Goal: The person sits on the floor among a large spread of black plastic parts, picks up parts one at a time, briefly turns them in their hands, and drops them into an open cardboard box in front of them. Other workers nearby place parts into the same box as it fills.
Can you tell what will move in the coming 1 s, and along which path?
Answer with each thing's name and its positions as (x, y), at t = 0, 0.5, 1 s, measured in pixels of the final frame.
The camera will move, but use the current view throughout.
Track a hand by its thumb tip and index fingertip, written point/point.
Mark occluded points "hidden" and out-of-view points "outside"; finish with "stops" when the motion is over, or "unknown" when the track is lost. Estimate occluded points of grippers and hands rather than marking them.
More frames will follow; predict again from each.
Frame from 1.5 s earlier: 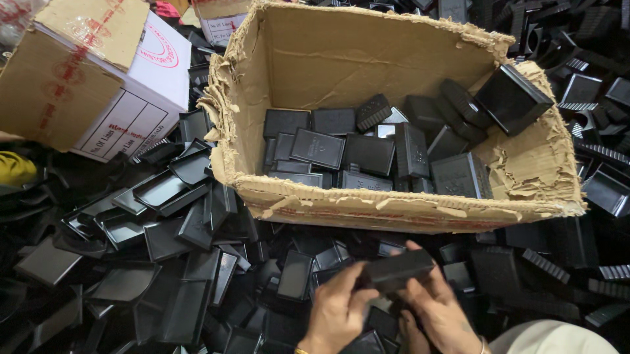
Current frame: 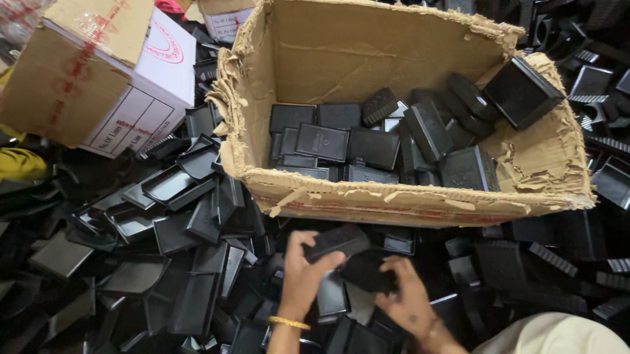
black plastic case with ribbed edge: (337, 243) (341, 91) (341, 91)
black plastic shell part: (368, 272) (394, 280) (402, 279)
left hand: (343, 260)/(318, 247) (391, 311)/(383, 264) (405, 318)/(393, 261)
right hand: (376, 298)/(383, 268) (408, 297)/(411, 248) (419, 277)/(416, 244)

